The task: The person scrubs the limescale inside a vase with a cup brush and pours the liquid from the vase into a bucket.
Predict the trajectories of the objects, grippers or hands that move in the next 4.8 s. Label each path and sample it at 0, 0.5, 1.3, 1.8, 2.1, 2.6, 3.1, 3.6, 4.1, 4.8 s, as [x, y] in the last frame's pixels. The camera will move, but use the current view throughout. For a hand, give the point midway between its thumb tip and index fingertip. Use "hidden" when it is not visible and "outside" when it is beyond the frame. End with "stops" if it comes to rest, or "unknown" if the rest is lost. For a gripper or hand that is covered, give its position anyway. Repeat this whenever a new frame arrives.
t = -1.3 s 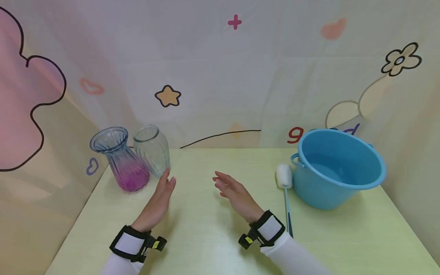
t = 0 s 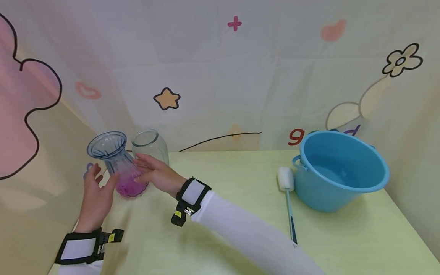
blue and pink glass vase: [120, 165] [121, 165] [121, 165] [119, 166] [114, 170] [128, 175] [152, 175] [188, 172] [215, 171] [243, 179]
left hand: [116, 166] [124, 156] [129, 155] [127, 156] [122, 156] [136, 160] [161, 163] [196, 161] [223, 160] [250, 168]
right hand: [144, 164] [136, 157] [132, 157] [131, 159] [132, 162] [143, 166] [160, 171] [191, 166] [217, 166] [243, 171]

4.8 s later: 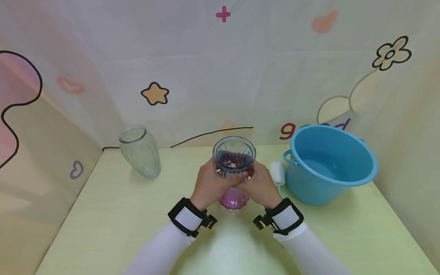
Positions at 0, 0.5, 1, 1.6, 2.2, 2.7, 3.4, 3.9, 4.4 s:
right hand: [233, 167] [238, 170] [239, 174] [239, 173] [240, 172] [241, 174] [259, 188] [272, 201] [280, 214]

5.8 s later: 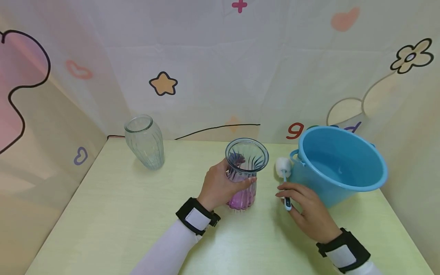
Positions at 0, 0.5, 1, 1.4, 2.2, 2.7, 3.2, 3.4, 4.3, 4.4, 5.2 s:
cup brush with white sponge head: [285, 183] [290, 179] [300, 181] [313, 180] [316, 177] [324, 164] [327, 139] [306, 133] [273, 143] [274, 143] [271, 147]
right hand: [279, 197] [288, 181] [307, 169] [322, 159] [349, 152] [390, 136] [409, 120] [378, 111] [306, 107] [303, 109] [291, 111]

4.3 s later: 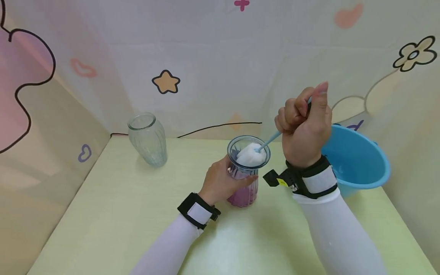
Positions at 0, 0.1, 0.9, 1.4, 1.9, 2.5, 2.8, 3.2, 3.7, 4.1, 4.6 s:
blue and pink glass vase: [245, 173] [246, 173] [245, 173] [246, 174] [250, 192] [249, 210] stops
cup brush with white sponge head: [275, 137] [275, 137] [269, 139] [270, 141] [276, 158] [275, 181] [275, 180] [273, 182] [263, 187] [262, 191] [260, 194]
left hand: [250, 165] [251, 165] [252, 164] [255, 163] [259, 179] [260, 199] stops
right hand: [307, 104] [305, 105] [293, 107] [297, 108] [304, 122] [306, 147] [306, 149] [302, 150] [282, 157] [274, 166] [266, 170]

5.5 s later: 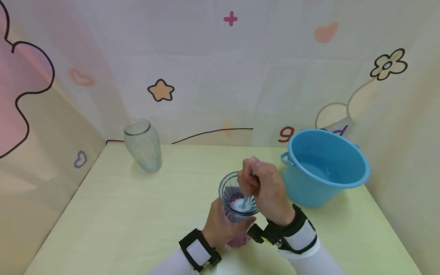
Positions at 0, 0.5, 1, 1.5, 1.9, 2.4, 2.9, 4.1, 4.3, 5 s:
cup brush with white sponge head: [248, 195] [249, 192] [249, 189] [251, 183] [250, 182] [249, 183] [241, 194] [247, 192] [249, 187] [249, 187]
right hand: [254, 171] [258, 169] [260, 165] [265, 157] [266, 157] [261, 159] [242, 169] [257, 169] [263, 166] [261, 163]

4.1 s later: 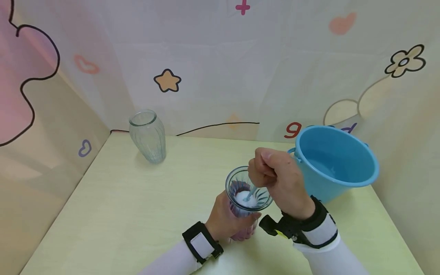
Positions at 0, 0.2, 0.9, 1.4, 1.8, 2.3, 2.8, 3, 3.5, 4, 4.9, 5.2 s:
cup brush with white sponge head: [255, 187] [258, 182] [257, 182] [254, 186] [254, 186] [254, 186] [255, 183] [256, 180] [257, 175] [260, 176] [260, 182] [256, 185]
left hand: [255, 198] [255, 197] [255, 198] [249, 200] [245, 198] [242, 200] [243, 202] stops
right hand: [267, 165] [273, 162] [271, 158] [263, 160] [263, 160] [263, 160] [267, 157] [270, 153] [270, 148] [276, 148] [279, 157] [271, 162]

